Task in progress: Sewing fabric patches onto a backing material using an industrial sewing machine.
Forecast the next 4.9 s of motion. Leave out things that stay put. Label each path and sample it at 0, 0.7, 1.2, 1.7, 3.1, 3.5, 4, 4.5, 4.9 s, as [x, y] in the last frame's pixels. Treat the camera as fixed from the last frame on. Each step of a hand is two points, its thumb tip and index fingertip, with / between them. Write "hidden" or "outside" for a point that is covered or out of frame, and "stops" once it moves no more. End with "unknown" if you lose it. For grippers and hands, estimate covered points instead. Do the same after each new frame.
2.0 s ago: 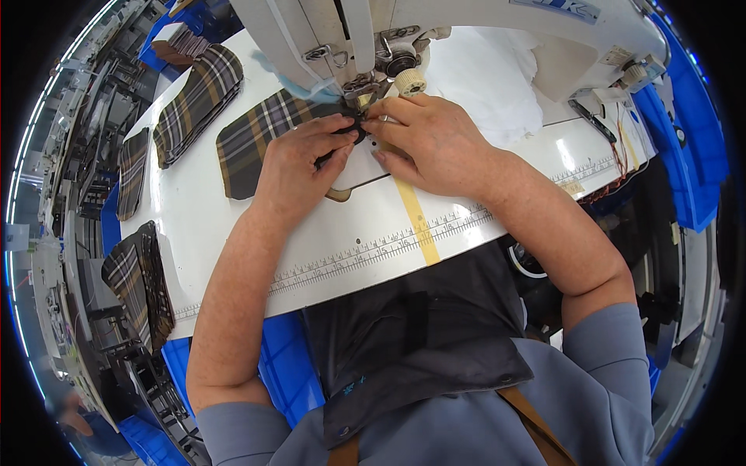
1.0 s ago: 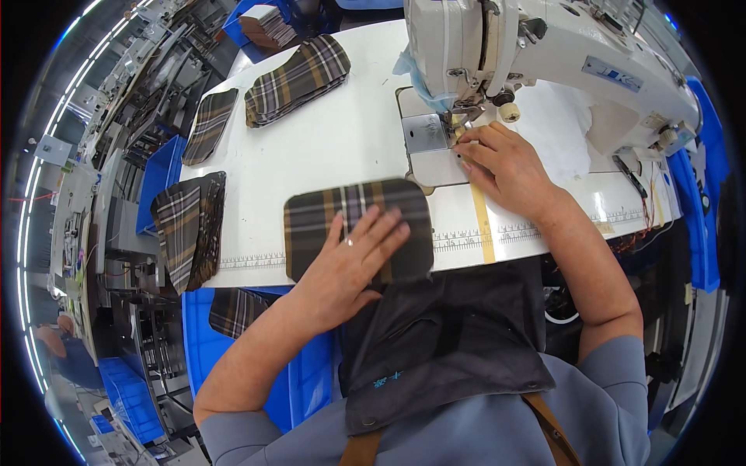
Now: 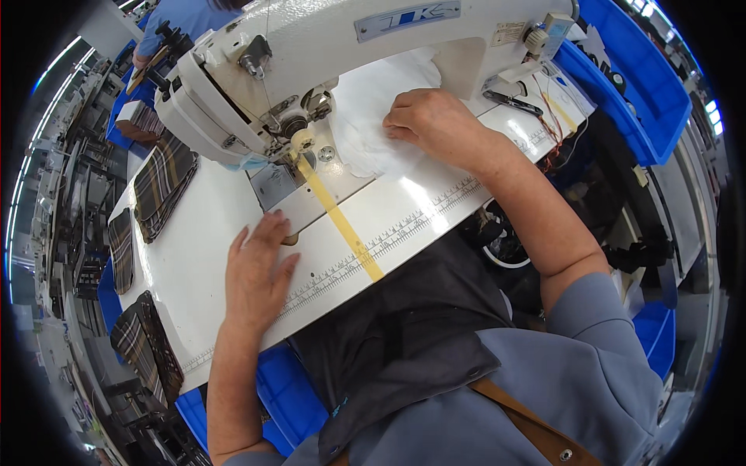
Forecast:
white backing fabric piece: [382, 116] [396, 111] [405, 217] [278, 323] [272, 307] [283, 308] [286, 318] hidden hidden
dark plaid fabric patch: [142, 347] [142, 347] [142, 347] [142, 347] [142, 354] [278, 298] [303, 312] [300, 315] [297, 316]
left hand: [288, 255]/[282, 223] [391, 190]/[380, 155] [382, 188]/[368, 158] [286, 281]/[268, 249] [138, 362]/[133, 355] [330, 330]/[315, 298] [266, 267]/[257, 262] [248, 275]/[243, 279] [248, 275]/[240, 279]
right hand: [395, 134]/[393, 124] [409, 116]/[409, 111] [430, 254]/[433, 225] [318, 235]/[314, 221] [305, 245]/[296, 226] [278, 256]/[301, 250] [293, 288]/[305, 275] [292, 275]/[304, 267] [289, 276]/[307, 269]

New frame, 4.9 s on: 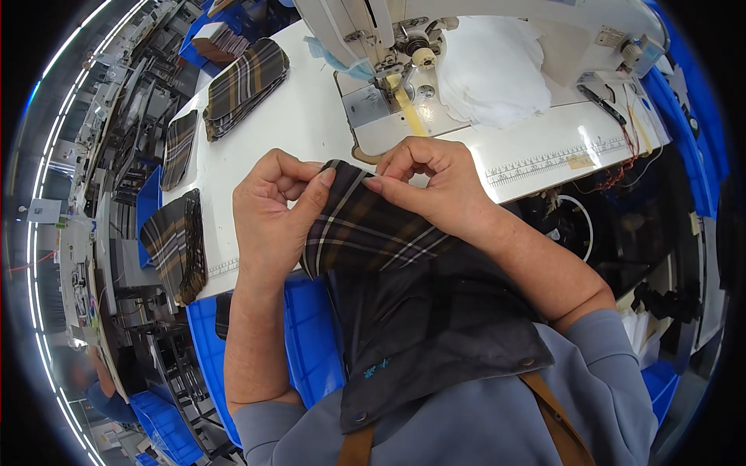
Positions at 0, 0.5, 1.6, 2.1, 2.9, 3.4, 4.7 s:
dark plaid fabric patch: [371, 225] [373, 217] [371, 172] [368, 150] [375, 149] [375, 149] [358, 130]
left hand: [329, 173]/[318, 175] [350, 140]/[350, 134] [371, 106]/[358, 94] [407, 218]/[407, 193] [393, 210]/[403, 183] [404, 208]/[406, 195] [405, 182]/[406, 148]
right hand: [370, 187]/[389, 187] [387, 183]/[379, 162] [411, 128]/[397, 120] [444, 175]/[440, 165] [443, 221]/[434, 200] [440, 223]/[442, 207] [433, 181]/[431, 169]

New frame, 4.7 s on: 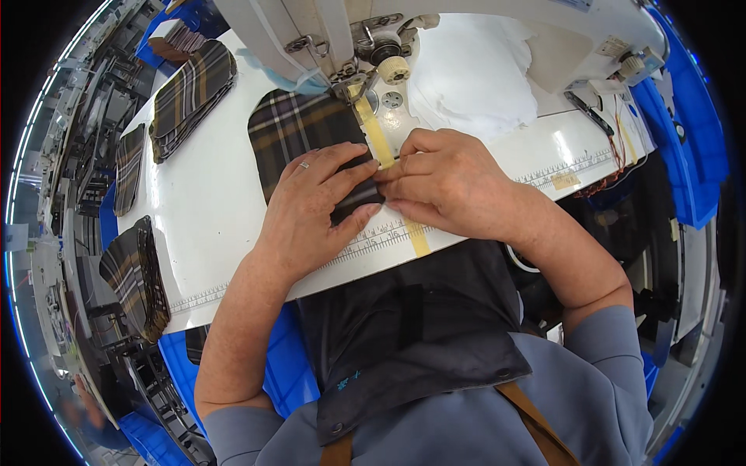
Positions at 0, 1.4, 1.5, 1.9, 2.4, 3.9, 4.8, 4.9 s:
dark plaid fabric patch: [311, 151] [286, 157] [285, 156] [290, 156] [290, 148] [274, 132] [289, 167] [311, 188]
left hand: [367, 208]/[368, 168] [344, 147]/[337, 114] [344, 151]/[337, 112] [341, 178]/[330, 118] [325, 178]/[331, 163] [333, 147]/[345, 132] [338, 149]/[332, 110] [358, 162]/[337, 115]
right hand: [400, 207]/[397, 194] [378, 134]/[375, 122] [377, 135]/[374, 124] [372, 157]/[365, 129] [378, 166]/[369, 144] [375, 143]/[366, 124] stops

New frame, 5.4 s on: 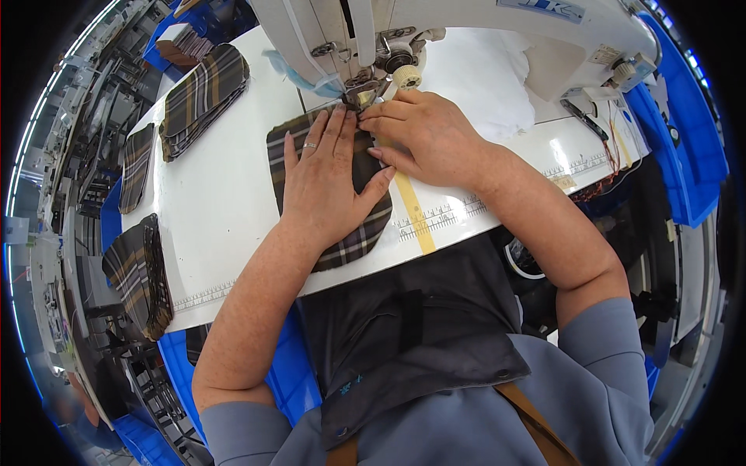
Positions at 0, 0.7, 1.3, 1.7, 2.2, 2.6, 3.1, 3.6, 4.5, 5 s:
dark plaid fabric patch: [330, 189] [312, 132] [287, 111] [285, 144] [302, 157] [287, 135] [275, 130] [292, 196] [193, 128] [201, 94]
left hand: [385, 175]/[343, 116] [360, 186]/[359, 158] [343, 136]/[350, 119] [347, 145]/[349, 119] [360, 177]/[357, 137] [342, 152]/[352, 134] [345, 131]/[337, 99] [381, 252]/[362, 176] [152, 165]/[159, 142] [255, 153]/[238, 124]
right hand: [377, 154]/[372, 127] [375, 162]/[371, 128] [374, 157]/[374, 127] [380, 150]/[375, 126] [384, 149]/[371, 128] [382, 148]/[373, 131] [382, 149]/[378, 130] [373, 187]/[346, 147] [375, 185]/[359, 152] [374, 186]/[366, 162]

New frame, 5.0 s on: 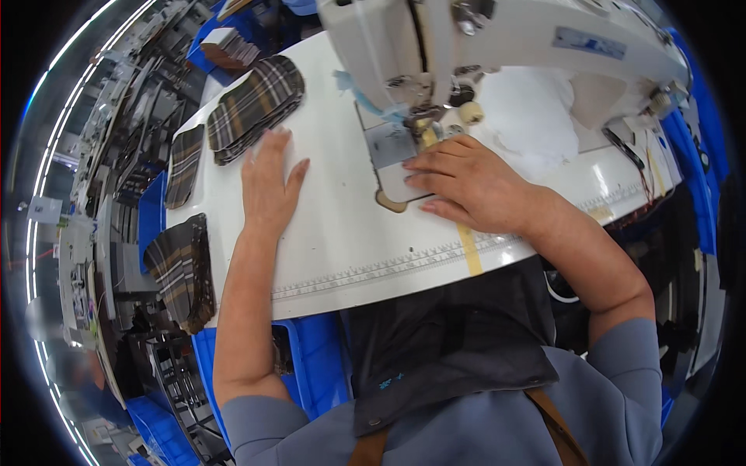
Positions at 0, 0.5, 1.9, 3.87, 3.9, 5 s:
white backing fabric piece: [523, 116] [515, 114] [423, 271] [396, 274] [397, 276] hidden
dark plaid fabric patch: [178, 269] [178, 269] [178, 269] [395, 272] [396, 274] [382, 274]
left hand: [305, 168]/[288, 139] [402, 262]/[400, 219] [410, 267]/[351, 186] [397, 234]/[370, 205] [387, 230]/[364, 208] [351, 231]/[336, 225]
right hand: [423, 209]/[416, 185] [529, 140]/[530, 126] [406, 225]/[409, 190] [400, 234]/[414, 231] [397, 242]/[410, 234] [393, 247]/[407, 246]

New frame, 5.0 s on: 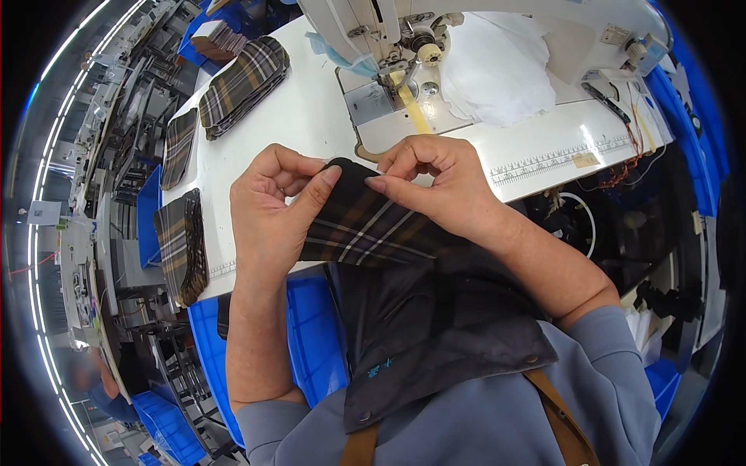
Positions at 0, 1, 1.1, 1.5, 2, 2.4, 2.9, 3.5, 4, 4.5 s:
dark plaid fabric patch: [367, 221] [377, 173] [377, 166] [379, 150] [381, 128] [396, 139] [414, 147] [399, 136] [372, 115] [339, 82]
left hand: [333, 171]/[318, 168] [376, 109]/[366, 103] [378, 106]/[368, 100] [380, 93]/[369, 74] [407, 185]/[399, 152] [404, 209]/[403, 187] [405, 208]/[413, 200] [408, 209]/[413, 188] [408, 181]/[410, 138] [389, 134]/[395, 120]
right hand: [374, 187]/[390, 188] [411, 134]/[398, 129] [412, 132]/[402, 127] [417, 125]/[410, 120] [419, 130]/[413, 120] [446, 205]/[444, 182] [441, 230]/[442, 213] [445, 218]/[444, 204] [441, 186]/[436, 175] [424, 129]/[415, 121]

